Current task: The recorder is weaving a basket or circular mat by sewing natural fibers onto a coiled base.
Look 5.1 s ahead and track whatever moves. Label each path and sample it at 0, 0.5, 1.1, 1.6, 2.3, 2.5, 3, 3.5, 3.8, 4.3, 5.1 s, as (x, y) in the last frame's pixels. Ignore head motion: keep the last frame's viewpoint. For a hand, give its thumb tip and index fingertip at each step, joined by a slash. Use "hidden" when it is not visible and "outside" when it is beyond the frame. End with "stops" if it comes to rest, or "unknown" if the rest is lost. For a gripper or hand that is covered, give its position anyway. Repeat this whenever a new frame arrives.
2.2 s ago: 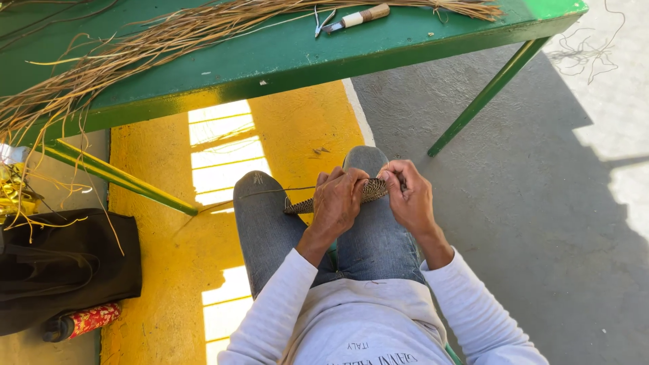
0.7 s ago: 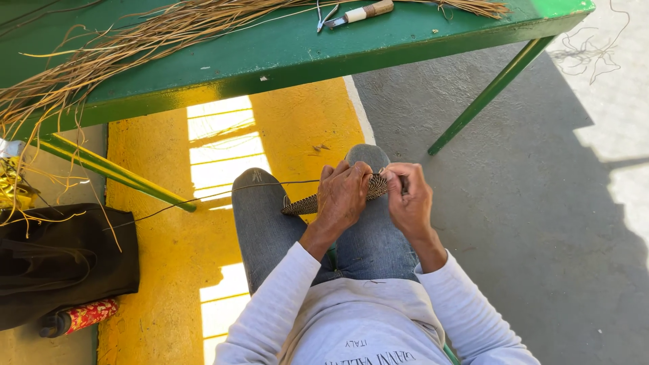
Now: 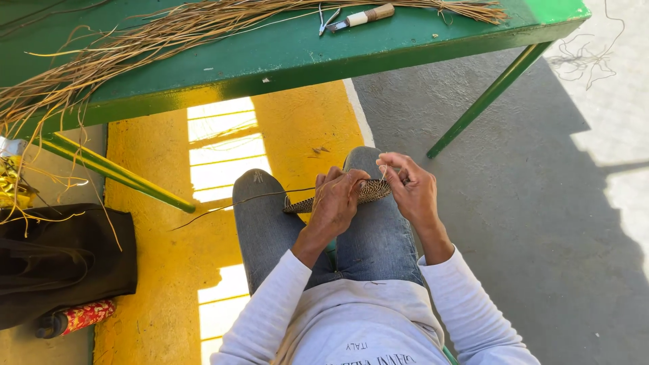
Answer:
blue-handled awl: (403, 176) (403, 176) (398, 184) (394, 191) (399, 195) (396, 188) (403, 181) hidden hidden hidden (411, 180)
left hand: (363, 184)/(368, 177) (367, 187)/(367, 179) (368, 183)/(368, 177) (373, 175)/(372, 171) (372, 175)/(370, 173) (373, 177)/(370, 174) (375, 181)/(372, 178) (368, 185)/(371, 178) (367, 185)/(368, 175) (368, 186)/(369, 177) (371, 178)/(380, 164)
right hand: (383, 167)/(384, 155) (384, 168)/(383, 163) (379, 173)/(374, 173) (378, 178)/(382, 172) (379, 187)/(385, 172) (384, 177)/(384, 171) (389, 167)/(391, 168) (388, 160)/(384, 150) (384, 164)/(380, 156) (383, 171)/(379, 165) (397, 166)/(398, 154)

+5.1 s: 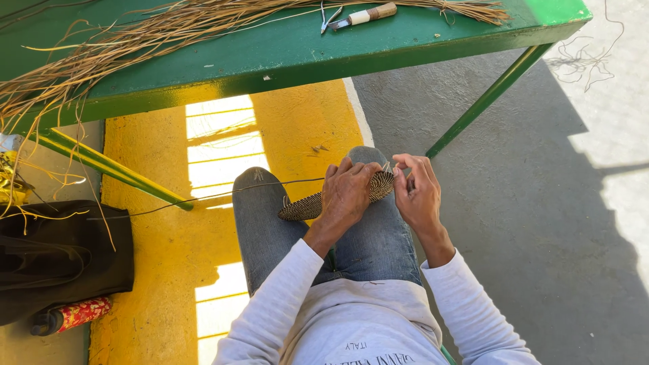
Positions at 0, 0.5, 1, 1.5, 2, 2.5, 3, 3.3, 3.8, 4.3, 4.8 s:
oval woven mat: (337, 198) (337, 198) (329, 211) (329, 213) (331, 214) (331, 214) (329, 215) (329, 215) (328, 211) stops
blue-handled awl: (410, 182) (424, 186) (402, 188) hidden hidden hidden (409, 219) (410, 218) (403, 216) (395, 214) (436, 215)
left hand: (370, 180)/(380, 166) (374, 175)/(375, 171) (376, 190)/(376, 186) (380, 192)/(375, 187) (376, 197)/(376, 190) (375, 199)/(373, 194) (373, 205)/(374, 196) (375, 205)/(373, 195) (370, 191)/(368, 188) (371, 192)/(368, 190) (370, 197)/(365, 191)
right hand: (396, 169)/(397, 157) (403, 170)/(409, 168) (387, 176)/(388, 175) (386, 171)/(396, 157) (386, 176)/(385, 170) (386, 184)/(383, 179) (382, 189)/(378, 191) (381, 190)/(378, 193) (376, 194)/(380, 189) (376, 202)/(380, 195) (444, 178)/(444, 173)

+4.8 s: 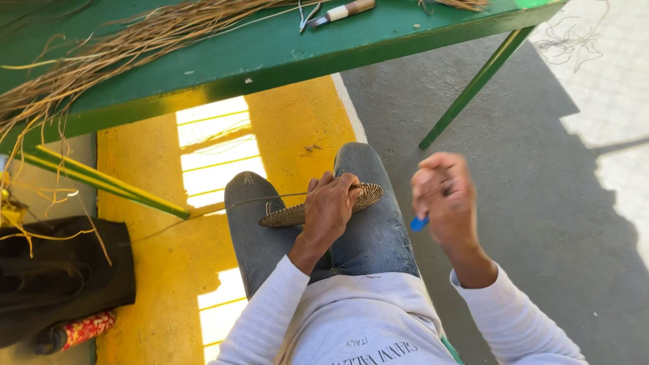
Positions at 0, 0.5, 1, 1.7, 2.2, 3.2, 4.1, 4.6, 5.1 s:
blue-handled awl: (427, 208) (374, 213) (368, 211) (373, 225) (365, 204) (360, 203) (359, 203) (371, 207) (385, 197)
left hand: (362, 192)/(356, 186) (361, 189)/(355, 182) (360, 192)/(353, 187) (361, 195)/(356, 189) (355, 187)/(348, 180) (351, 186)/(344, 181) (351, 186)/(343, 183) (350, 189)/(342, 180) (350, 196)/(349, 189)
right hand: (434, 170)/(433, 165) (373, 221)/(373, 195) (364, 215)/(366, 196) (375, 205)/(366, 199) (362, 209)/(361, 189) (356, 208)/(355, 186) (354, 207)/(356, 186) (366, 217)/(365, 202) (365, 194)/(365, 187)

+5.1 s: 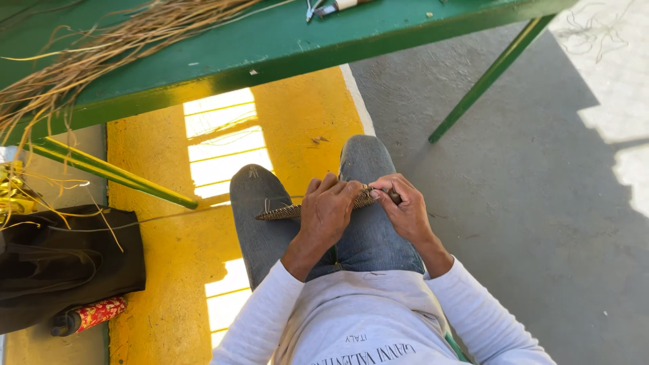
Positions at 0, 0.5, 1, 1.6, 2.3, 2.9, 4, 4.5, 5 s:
blue-handled awl: (393, 196) (392, 191) (393, 187) (393, 195) (399, 209) (388, 204) (388, 195) (395, 185) (391, 191)
left hand: (358, 194)/(357, 188) (362, 196)/(359, 193) (368, 199)/(359, 193) (360, 205)/(357, 200) (364, 210)/(362, 201) (359, 191)/(368, 171) (366, 191)/(362, 188) (367, 189)/(356, 188) (367, 175)/(355, 188)
right hand: (374, 193)/(374, 185) (376, 184)/(378, 185) (372, 182)/(368, 172) (373, 192)/(367, 187) (372, 198)/(369, 197) (371, 194)/(372, 183) (375, 186)/(378, 183) (375, 178)/(371, 175) (368, 192)/(365, 184)

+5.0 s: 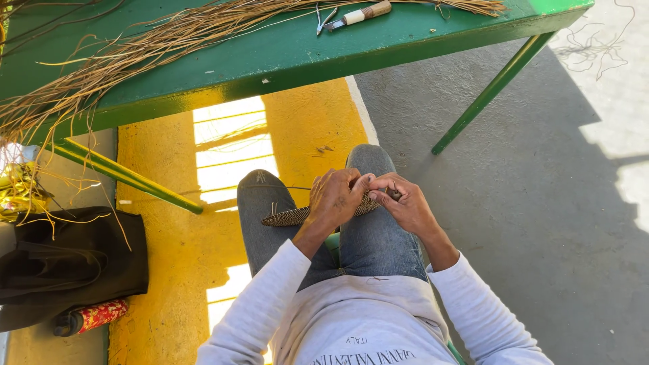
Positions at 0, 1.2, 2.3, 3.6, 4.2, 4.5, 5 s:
oval woven mat: (323, 211) (323, 211) (325, 211) (322, 214) (322, 224) (327, 231) (334, 247)
blue-handled awl: (393, 194) (382, 183) (376, 231) (383, 233) (417, 145) (390, 24) outside
left hand: (371, 178)/(359, 191) (366, 199)/(360, 195) (369, 192)/(369, 188) (367, 204)/(368, 197) (363, 192)/(368, 191) (368, 199)/(371, 199) (373, 208)/(375, 212)
right hand: (371, 195)/(368, 187) (367, 190)/(370, 193) (376, 213)/(364, 220) (385, 203)/(372, 215) (392, 139)/(391, 144) (371, 24)/(370, 26) (358, 4)/(361, 3)

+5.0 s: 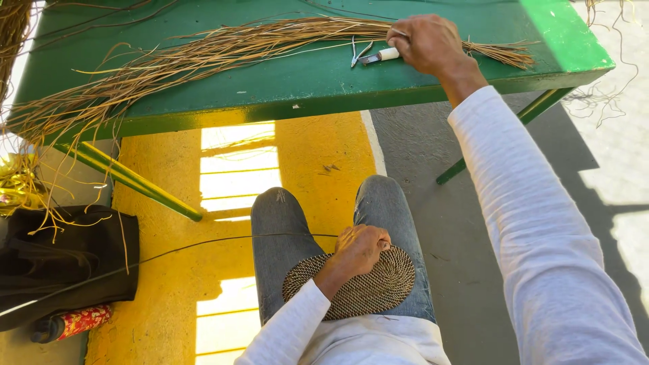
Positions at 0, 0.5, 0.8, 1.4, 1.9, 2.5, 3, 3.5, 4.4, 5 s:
wooden-handled knife with white tape: (390, 54) (422, 18) (451, 7) (441, 16) (435, 12) (362, 11) outside (436, 67) (470, 42) (495, 54)
thin pale fiber strand: hidden hidden hidden hidden hidden outside outside (403, 68) (305, 119) (206, 17)
left hand: (389, 243)/(390, 246) (387, 248)/(384, 246) (388, 248)/(385, 246) (388, 247)/(384, 246) (386, 249)/(382, 246) (389, 249)/(385, 246) (383, 224)/(379, 212) (389, 59)/(393, 57) (257, 145)/(263, 140) (174, 16)/(181, 22)
right hand: (392, 40)/(394, 38) (419, 35)/(430, 24) (435, 25)/(447, 8) (437, 25)/(438, 21) (427, 19)/(434, 7) (360, 13)/(359, 6) (412, 0)/outside (410, 74)/(411, 72) (454, 38)/(461, 40) (487, 53)/(492, 54)

